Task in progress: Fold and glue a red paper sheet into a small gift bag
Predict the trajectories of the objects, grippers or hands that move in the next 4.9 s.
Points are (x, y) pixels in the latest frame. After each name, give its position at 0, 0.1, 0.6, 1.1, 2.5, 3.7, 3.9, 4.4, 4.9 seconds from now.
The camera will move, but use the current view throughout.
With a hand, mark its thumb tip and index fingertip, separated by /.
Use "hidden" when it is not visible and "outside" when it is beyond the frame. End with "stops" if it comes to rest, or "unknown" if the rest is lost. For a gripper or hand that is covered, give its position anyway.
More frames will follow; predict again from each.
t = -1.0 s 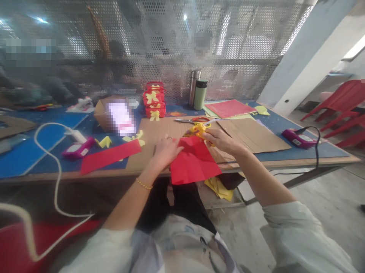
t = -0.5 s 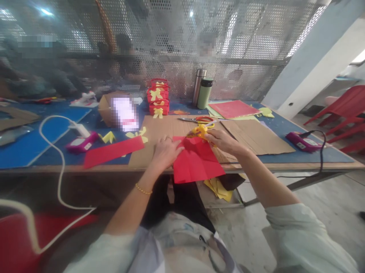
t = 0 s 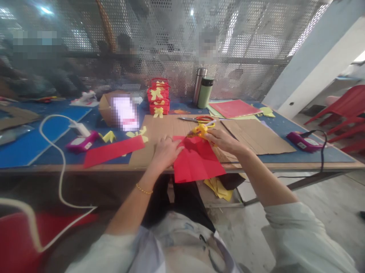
creased red paper sheet: (196, 160) (196, 159) (196, 159) (197, 160) (195, 158) (189, 163) stops
yellow hot glue gun: (202, 131) (202, 131) (204, 134) (203, 134) (246, 134) (249, 136) stops
left hand: (183, 146)/(180, 141) (183, 146)/(180, 141) (183, 146)/(180, 143) (183, 146)/(180, 143) (185, 148)/(180, 142) (190, 149)/(181, 146) (191, 155)/(180, 148) stops
right hand: (201, 134)/(207, 141) (202, 134)/(208, 142) (204, 136)/(210, 144) (203, 136)/(210, 144) (247, 137)/(247, 136) (192, 149)/(186, 148) (191, 150)/(185, 148) (188, 148)/(182, 143) (187, 147)/(181, 141)

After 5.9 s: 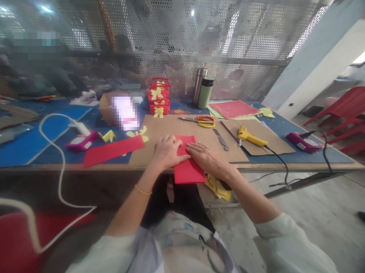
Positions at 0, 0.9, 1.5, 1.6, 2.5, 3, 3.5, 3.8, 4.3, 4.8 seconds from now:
left hand: (190, 156)/(180, 149) (194, 148)/(191, 140) (199, 146)/(195, 139) (196, 149)/(192, 141) (190, 153)/(187, 142) (192, 154)/(188, 143) (178, 146)/(184, 146) (174, 144)/(181, 146) (183, 153)/(190, 158) (180, 152)/(184, 157)
right hand: (192, 156)/(183, 150) (192, 158)/(186, 155) (193, 160)/(188, 159) (195, 160)/(189, 159) (207, 141)/(205, 147) (225, 173)/(218, 176) (191, 156)/(185, 148) (211, 139)/(206, 144) (209, 141)/(205, 149) (205, 144)/(200, 145)

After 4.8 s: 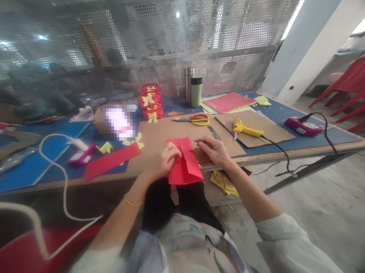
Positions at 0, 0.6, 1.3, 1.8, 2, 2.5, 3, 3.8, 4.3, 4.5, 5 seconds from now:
creased red paper sheet: (184, 162) (182, 160) (184, 162) (180, 155) (182, 161) (186, 169) (187, 171) (186, 167) (186, 168) (185, 168) (185, 162)
left hand: (175, 155)/(180, 159) (168, 154)/(170, 155) (180, 143)/(174, 146) (168, 148)/(165, 147) (175, 147)/(169, 148) (167, 158)/(170, 160) (165, 161)/(169, 160) (163, 160)/(169, 162) (161, 161)/(168, 161) (162, 160)/(169, 158) (162, 160)/(169, 162)
right hand: (199, 143)/(194, 145) (182, 145)/(178, 148) (178, 146)/(178, 149) (178, 146)/(175, 148) (177, 147)/(177, 149) (179, 150)/(173, 153) (176, 155)/(169, 159) (175, 154)/(170, 159) (174, 153)/(172, 158) (173, 153)/(172, 158) (171, 152)/(170, 154)

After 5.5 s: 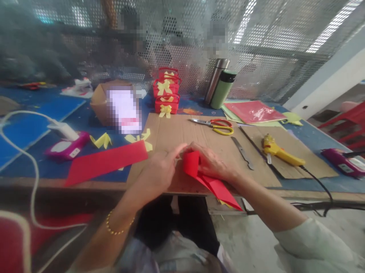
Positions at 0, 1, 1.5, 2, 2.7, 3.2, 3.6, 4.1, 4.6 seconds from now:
creased red paper sheet: (205, 177) (195, 166) (205, 169) (202, 173) (206, 181) (206, 176) (205, 175) (201, 171) (186, 174)
right hand: (186, 165)/(185, 158) (188, 160)/(185, 152) (220, 153)/(208, 158) (212, 169)/(198, 174) (219, 164)/(209, 167) (219, 164)/(213, 168) (214, 163)/(216, 167) (221, 161)/(216, 164) (220, 168)/(218, 172)

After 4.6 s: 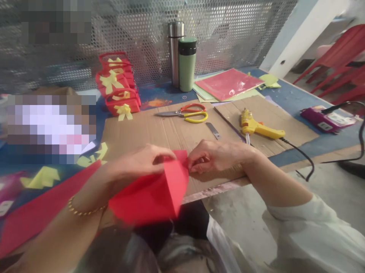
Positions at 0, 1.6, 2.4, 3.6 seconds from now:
creased red paper sheet: (156, 191) (161, 208) (163, 207) (170, 195)
left hand: (168, 166)/(174, 166) (173, 166)/(167, 171) (171, 172)/(165, 170) (180, 173)/(177, 165)
right hand: (194, 171)/(193, 176) (202, 178)/(208, 187) (197, 174)/(198, 184) (194, 166)/(189, 168)

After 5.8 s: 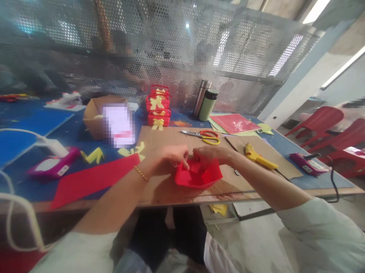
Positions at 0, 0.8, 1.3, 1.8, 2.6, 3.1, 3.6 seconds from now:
creased red paper sheet: (197, 173) (198, 177) (191, 182) (185, 169) (181, 168) (186, 170) (181, 170)
left hand: (187, 172)/(182, 165) (187, 178)/(184, 169) (181, 164)/(183, 163) unknown
right hand: (197, 173)/(197, 161) (201, 173)/(198, 173) (196, 163)/(197, 160) (192, 152)/(191, 151) (193, 151)/(196, 149) stops

